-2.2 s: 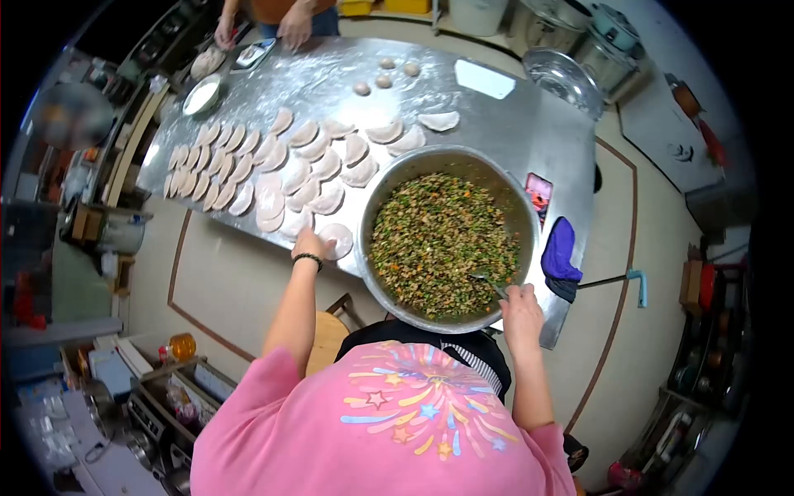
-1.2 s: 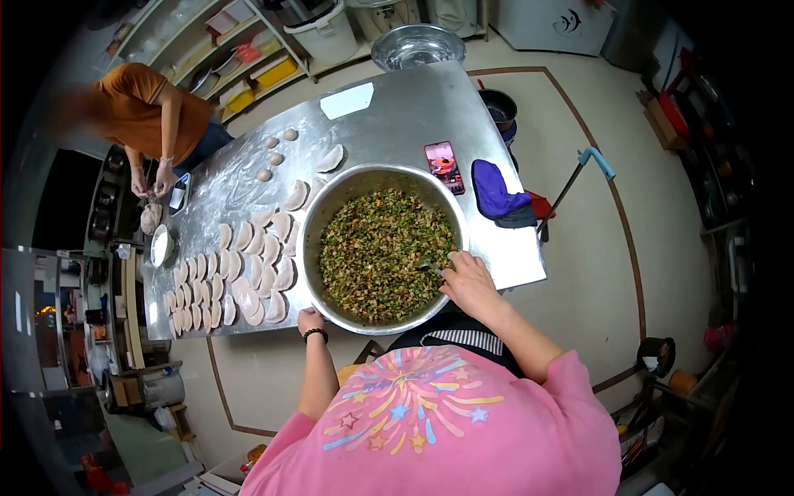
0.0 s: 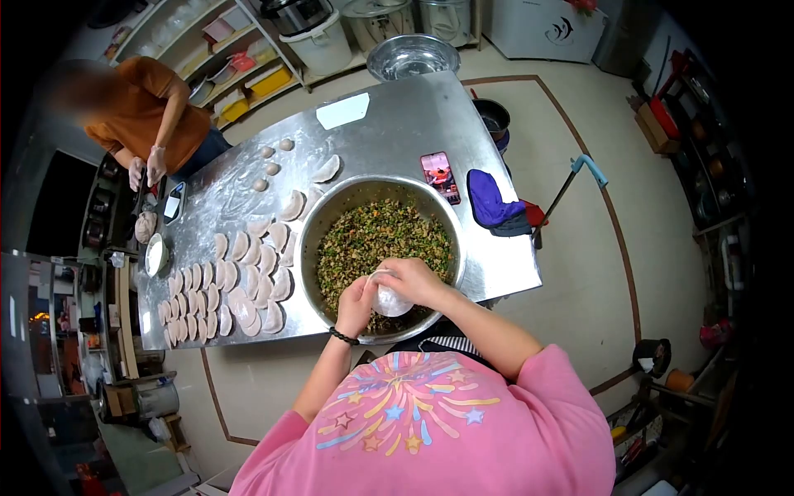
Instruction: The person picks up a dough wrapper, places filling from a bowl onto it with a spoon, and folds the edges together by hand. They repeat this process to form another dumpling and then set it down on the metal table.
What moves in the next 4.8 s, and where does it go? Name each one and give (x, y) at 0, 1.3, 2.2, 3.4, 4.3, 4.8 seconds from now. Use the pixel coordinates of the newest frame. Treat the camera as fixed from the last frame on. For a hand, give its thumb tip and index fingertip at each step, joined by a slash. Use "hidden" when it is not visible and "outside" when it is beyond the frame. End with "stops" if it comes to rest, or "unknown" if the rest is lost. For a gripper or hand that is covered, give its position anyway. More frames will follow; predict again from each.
round dough wrapper: (391, 295) (394, 286) (393, 288) (395, 286) (401, 294) (378, 283)
left hand: (372, 280)/(380, 282) (377, 277)/(384, 277) (376, 275)/(383, 272) (382, 278)/(389, 277) (393, 283)/(398, 280) (365, 268)/(384, 258)

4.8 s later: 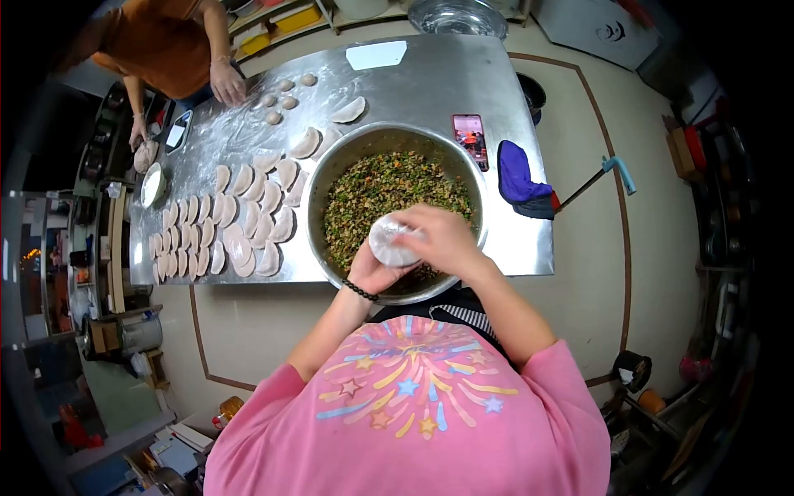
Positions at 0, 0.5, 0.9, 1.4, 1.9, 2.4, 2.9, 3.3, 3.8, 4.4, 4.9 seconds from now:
metal spoon: hidden (458, 219) (413, 244) (402, 231) (414, 202) (412, 221) (418, 207) hidden hidden hidden hidden
round dough wrapper: (396, 241) (336, 244) (331, 271) (377, 256) (352, 238) (361, 258) (373, 228) (387, 230) (404, 238) (411, 242) (402, 240)
left hand: (382, 221)/(404, 214) (320, 221)/(341, 200) (312, 259)/(332, 244) (362, 238)/(379, 229) (334, 222)/(352, 213) (343, 245)/(360, 235) (355, 209)/(373, 201) (356, 209)/(386, 199) (385, 216)/(411, 213) (411, 261)/(411, 225) (406, 259)/(407, 221)
right hand: (397, 235)/(399, 225) (473, 229)/(474, 229) (427, 246)/(423, 245) (424, 238)/(411, 230) (435, 219)/(423, 203) (429, 226)/(416, 220) (442, 235)/(427, 216) (439, 236)/(423, 222) (413, 257)/(410, 247) (437, 260)/(440, 225) (443, 248)/(441, 233)

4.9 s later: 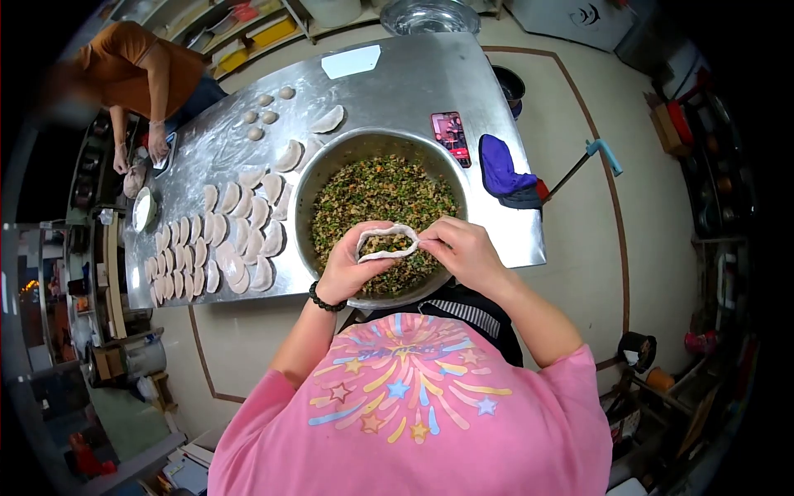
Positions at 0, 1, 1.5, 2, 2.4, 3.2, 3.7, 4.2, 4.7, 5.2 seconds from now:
round dough wrapper: (386, 244) (384, 249) (392, 252) (400, 260) (396, 265) (394, 241) (395, 248) (398, 254) (398, 258) (380, 222)
left hand: (391, 263)/(389, 225) (395, 266)/(396, 232) (408, 270)/(401, 221) (409, 275)/(406, 218) (415, 281)/(411, 217) (403, 263)/(409, 223) (408, 269)/(413, 238) (412, 274)/(415, 242) (411, 272)/(412, 243) (349, 209)/(382, 197)
right hand: (427, 249)/(423, 233) (415, 254)/(417, 241) (416, 257)/(420, 247) (416, 262)/(419, 254) (412, 268)/(419, 260) (417, 245)/(420, 230) (412, 253)/(416, 241) (412, 261)/(415, 251) (408, 267)/(411, 260) (426, 210)/(421, 216)

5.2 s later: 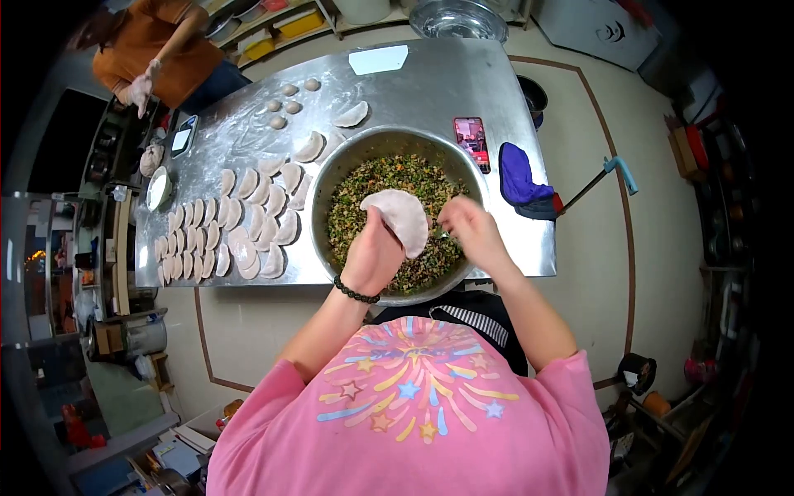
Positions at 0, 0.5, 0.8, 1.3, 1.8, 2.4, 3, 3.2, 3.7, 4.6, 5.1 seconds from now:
metal spoon: (447, 236) (447, 236) (447, 236) hidden hidden hidden hidden hidden (442, 242) (446, 241) (464, 248)
round dough wrapper: (399, 218) (390, 205) (393, 210) (401, 224) (407, 234) (415, 252) (428, 266) (420, 261) (288, 260) (298, 258) (298, 258)
round dough wrapper: (244, 254) (244, 254) (244, 254) (244, 254) (244, 254) (244, 254) (244, 254) (244, 254) (244, 254) (245, 253) (368, 244)
left hand: (370, 202)/(403, 193) (359, 195)/(395, 183) (365, 197)/(401, 191) (373, 206)/(405, 205) (382, 212)/(416, 217) (402, 229)/(423, 242) (426, 252)/(434, 251) (432, 272)/(431, 253) (295, 255)/(294, 253) (243, 249)/(238, 256) (346, 230)/(361, 228)
right hand: (446, 210)/(440, 216) (408, 241)/(421, 244) (412, 237)/(424, 238) (416, 235)/(428, 235) (420, 239)/(427, 233) (423, 244)/(438, 244) (426, 240)/(434, 235) (421, 244)/(423, 235) (457, 237)/(458, 234) (461, 254)/(465, 253) (405, 232)/(400, 232)

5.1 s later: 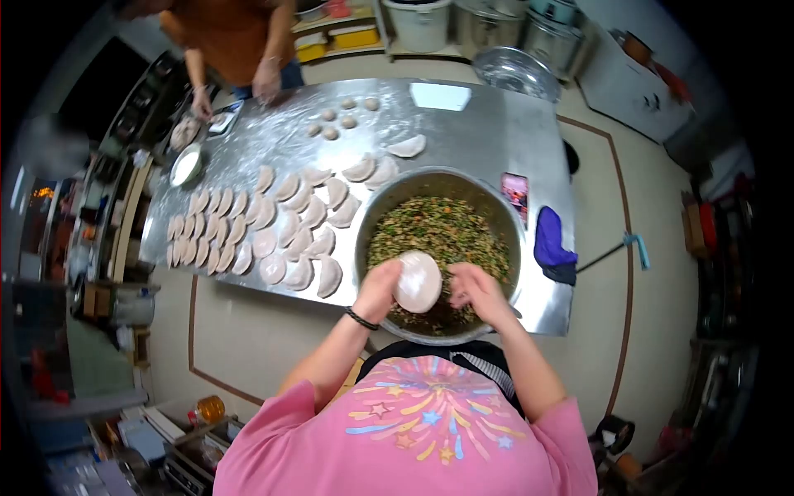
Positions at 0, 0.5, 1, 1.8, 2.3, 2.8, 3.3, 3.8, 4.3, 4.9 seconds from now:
metal spoon: (502, 302) (519, 312) (519, 312) (519, 312) (519, 312) hidden hidden hidden hidden hidden
round dough wrapper: (417, 281) (460, 306) (469, 305) (465, 307) (466, 304) (473, 297) (479, 295) (476, 296) (471, 299) (445, 296)
left hand: (396, 263)/(409, 264) (448, 285)/(448, 290) (449, 285)/(455, 289) (449, 287)/(456, 286) (453, 285)/(455, 286) (460, 278)/(463, 277) (472, 287)/(475, 283) (470, 283)/(474, 279) (465, 290)/(466, 290) (417, 264)/(445, 263)
right hand: (456, 278)/(449, 276) (463, 291)/(465, 287) (471, 285)/(469, 281) (466, 285)/(465, 280) (466, 286)/(465, 279) (475, 278)/(475, 274) (481, 277)/(482, 271) (482, 276)/(485, 274) (478, 277)/(478, 276) (463, 290)/(456, 273)

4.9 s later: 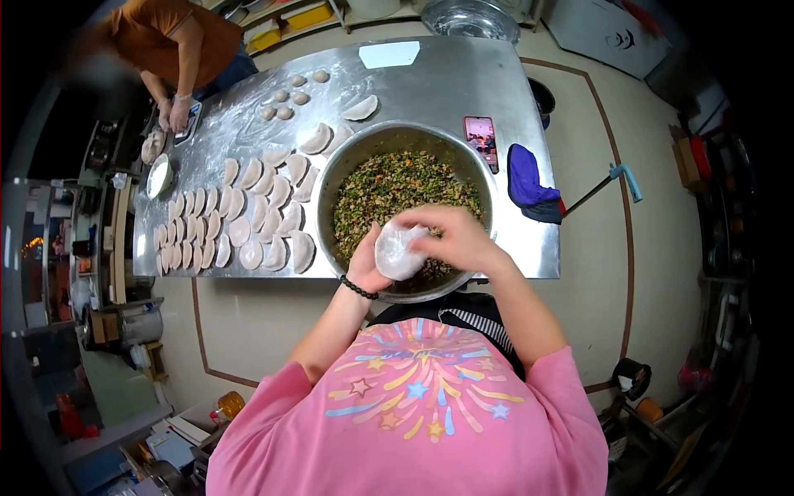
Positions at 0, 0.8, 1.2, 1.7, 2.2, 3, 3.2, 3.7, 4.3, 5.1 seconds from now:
metal spoon: hidden (438, 247) (417, 242) (404, 218) (460, 227) hidden hidden hidden hidden hidden
round dough wrapper: (401, 249) (330, 274) (365, 282) (387, 234) (373, 231) (397, 237) (400, 238) (404, 238) (413, 239) (411, 238)
left hand: (376, 222)/(404, 216) (317, 256)/(333, 242) (350, 265)/(366, 258) (373, 213)/(393, 207) (359, 213)/(379, 207) (377, 218)/(401, 208) (381, 219)/(404, 209) (383, 208)/(414, 205) (418, 259)/(420, 223) (410, 262)/(414, 220)
right hand: (412, 239)/(402, 223) (450, 254)/(450, 256) (432, 245)/(426, 242) (445, 240)/(426, 222) (483, 240)/(470, 226) (433, 237)/(437, 236) (430, 231)/(435, 228) (418, 266)/(415, 253) (422, 264)/(430, 216) (447, 243)/(453, 229)

